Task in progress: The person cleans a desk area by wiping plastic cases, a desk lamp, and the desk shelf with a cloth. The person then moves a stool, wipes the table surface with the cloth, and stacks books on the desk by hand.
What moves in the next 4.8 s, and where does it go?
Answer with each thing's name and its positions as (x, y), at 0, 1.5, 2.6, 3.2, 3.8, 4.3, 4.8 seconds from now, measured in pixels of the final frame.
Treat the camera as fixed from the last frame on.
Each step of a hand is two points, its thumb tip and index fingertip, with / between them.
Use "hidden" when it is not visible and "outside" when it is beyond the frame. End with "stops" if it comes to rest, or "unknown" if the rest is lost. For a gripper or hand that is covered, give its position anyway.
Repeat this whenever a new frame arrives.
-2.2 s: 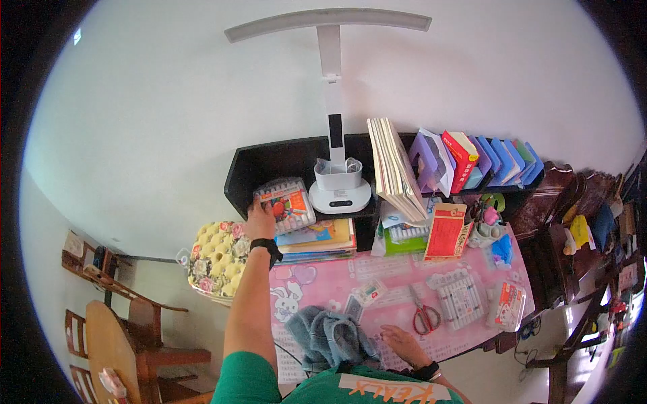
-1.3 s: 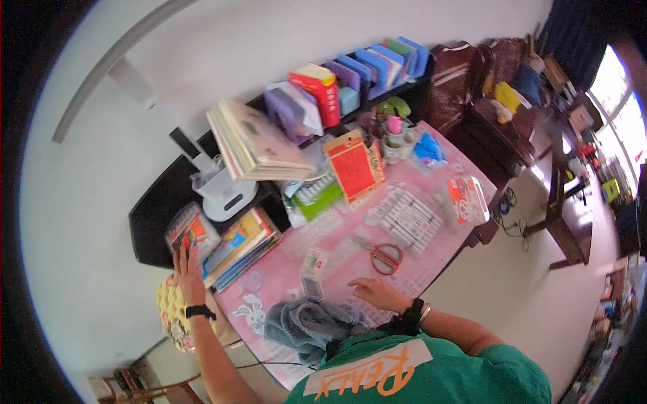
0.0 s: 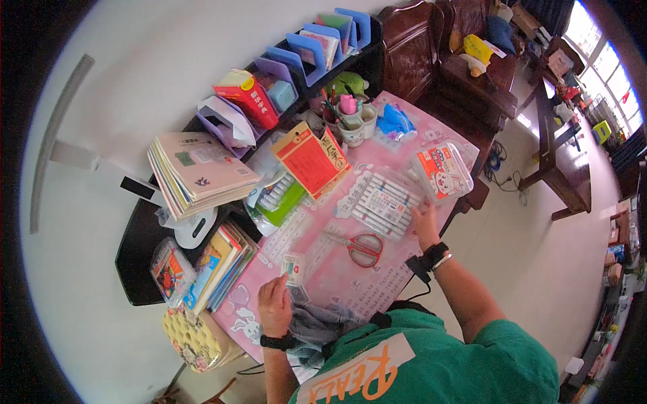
clear marker case with white label: (384, 205) (375, 214) (245, 330) (238, 359) (257, 334) (266, 359) (269, 361)
grey-blue cloth: (321, 325) (321, 325) (321, 325) (304, 338) (280, 341) (285, 332) (254, 345)
left hand: (285, 292)/(284, 275) (301, 302)/(300, 290) (236, 356)/(231, 347) (227, 391)/(224, 376) (250, 366)/(244, 349) (256, 376)/(238, 369) (240, 363)/(239, 346)
right hand: (411, 207)/(417, 200) (394, 188)/(392, 184) (284, 310)/(269, 287) (287, 329)/(273, 321) (278, 386)/(251, 389) (246, 313)/(234, 300) (236, 351)/(224, 337)

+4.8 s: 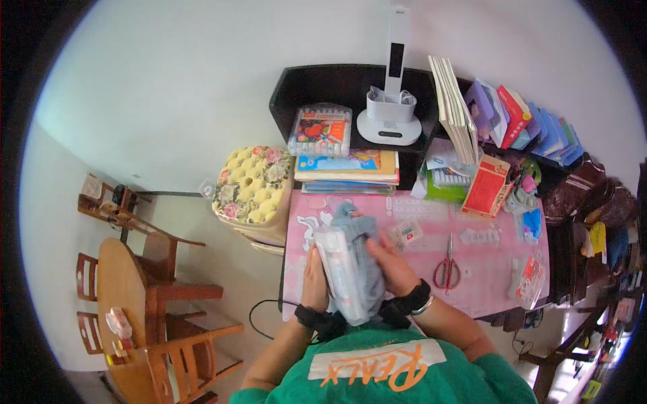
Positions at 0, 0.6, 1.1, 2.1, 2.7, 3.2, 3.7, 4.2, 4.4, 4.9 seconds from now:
clear marker case with white label: (340, 275) (297, 255) (313, 295) (318, 182) (318, 125) (319, 123) (326, 125) stops
grey-blue cloth: (362, 252) (356, 263) (342, 279) (359, 288) stops
left hand: (326, 253)/(333, 239) (303, 243)/(323, 235) (323, 261)/(346, 256) (282, 191)/(300, 180) (297, 131)/(303, 128) (306, 137)/(292, 142) (315, 139)/(294, 150) (341, 181)/(327, 165) (393, 242)/(394, 211) (405, 249)/(410, 218)
right hand: (366, 242)/(354, 221) (355, 288)/(338, 266) (347, 257)/(335, 225) (382, 266)/(380, 257) (420, 272)/(417, 266) (417, 270)/(414, 262) (415, 269)/(412, 262) (416, 269)/(413, 262) (417, 270)/(413, 264) (427, 278)/(425, 272)

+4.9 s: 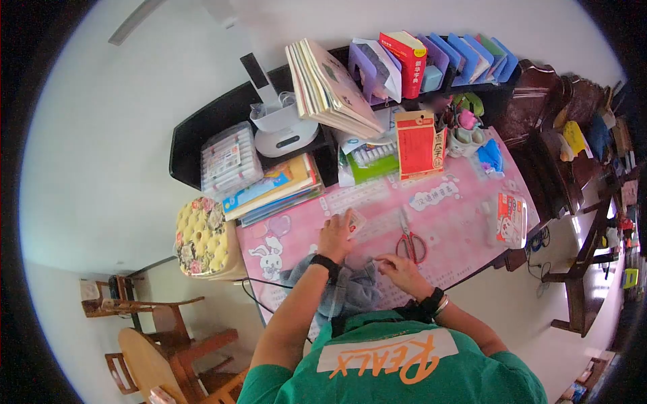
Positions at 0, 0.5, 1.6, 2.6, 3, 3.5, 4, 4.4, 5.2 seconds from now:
grey-blue cloth: (344, 288) (344, 288) (304, 258) (343, 259) (341, 262) (315, 309) stops
small clear plastic box: (353, 223) (322, 231) hidden (298, 275) (303, 271) (302, 274) (310, 274) (313, 279) (320, 269)
left hand: (354, 242)/(346, 210) (307, 238)/(325, 219) (283, 286)/(293, 265) (304, 296)/(268, 262) (310, 290)/(285, 264) (312, 295)/(279, 264) (303, 288)/(298, 263) (292, 280)/(301, 259) (316, 282)/(306, 251)
right hand: (382, 266)/(379, 260) (370, 257)/(366, 250) (304, 281)/(287, 262) (345, 250)/(334, 232) (347, 252)/(340, 234) (318, 264)/(310, 245) (324, 278)/(314, 248) (325, 274)/(316, 252) (316, 285)/(316, 245)

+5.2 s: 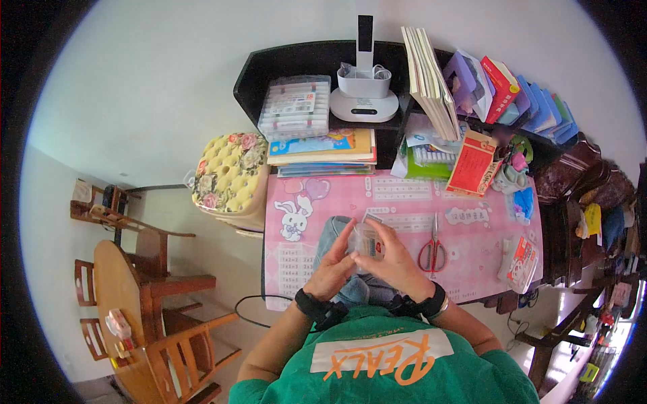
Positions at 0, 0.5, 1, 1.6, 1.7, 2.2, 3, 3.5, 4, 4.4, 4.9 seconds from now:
small clear plastic box: (365, 243) (368, 241) (367, 237) (363, 234) (363, 235) (360, 238) (358, 237) (304, 192) (304, 102) (361, 148) (377, 213)
left hand: (359, 255)/(354, 221) (359, 248)/(359, 220) (361, 247)/(354, 215) (355, 245)/(355, 228) (354, 245)/(354, 227) (349, 232)/(344, 222) (354, 243)/(350, 223) (292, 194)/(296, 181) (286, 98)/(296, 94) (343, 129)/(354, 121) (367, 193)/(376, 190)
right hand: (356, 258)/(369, 219) (367, 253)/(375, 215) (359, 250)/(373, 213) (357, 248)/(369, 210) (357, 250)/(369, 210) (356, 256)/(363, 214) (354, 255)/(363, 211) (369, 246)/(372, 222) (399, 253)/(399, 238) (418, 233)/(417, 219) (407, 224)/(407, 196)

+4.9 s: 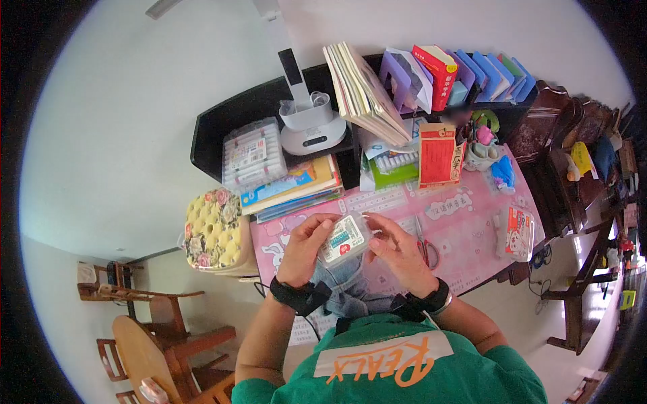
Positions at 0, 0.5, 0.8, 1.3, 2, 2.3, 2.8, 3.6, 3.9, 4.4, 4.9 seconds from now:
small clear plastic box: (343, 240) (345, 243) (344, 242) (346, 242) (357, 254) (357, 255) (359, 251) (239, 156) (303, 149) (311, 135) (309, 130)
left hand: (328, 224)/(337, 218) (347, 265)/(326, 229) (349, 265)/(323, 230) (353, 266)/(329, 232) (361, 272)/(346, 246) (358, 271)/(345, 246) (363, 265)/(347, 240) (239, 164)/(226, 158) (303, 158)/(296, 153) (319, 138)/(313, 151) (326, 134)/(326, 140)
right hand: (372, 243)/(368, 216) (379, 250)/(376, 219) (379, 248)/(376, 217) (377, 251)/(375, 217) (365, 262)/(367, 229) (364, 258)/(366, 233) (371, 240)/(366, 230) (402, 253)/(394, 248) (407, 257)/(400, 255) (416, 261)/(409, 257) (417, 258)/(410, 254)

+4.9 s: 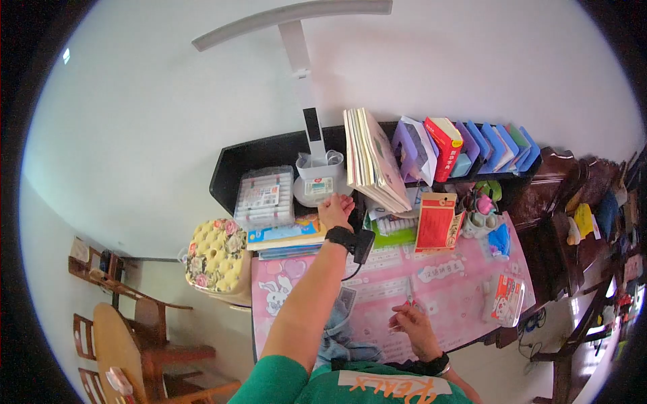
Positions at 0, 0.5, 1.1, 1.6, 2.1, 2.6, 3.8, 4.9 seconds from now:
grey-blue cloth: (342, 333) (342, 333) (296, 331) (311, 329) (323, 324) (315, 322) (329, 324) (329, 324)
playing card: (347, 298) (347, 298) (337, 296) (347, 288) (353, 285) hidden (357, 317) hidden
left hand: (335, 191)/(334, 197) (322, 322)/(319, 286) (281, 338)/(276, 317) (288, 329)/(280, 308) (305, 326)/(299, 303) (304, 322)/(297, 299) (251, 235)/(248, 232) (257, 246)/(256, 246)
right hand: (400, 316)/(395, 312) (386, 316)/(386, 308) (346, 309)/(334, 299) (345, 303)/(341, 289) (344, 298)/(343, 287) (351, 312)/(353, 296) (380, 317)/(378, 310) (328, 240)/(340, 220)

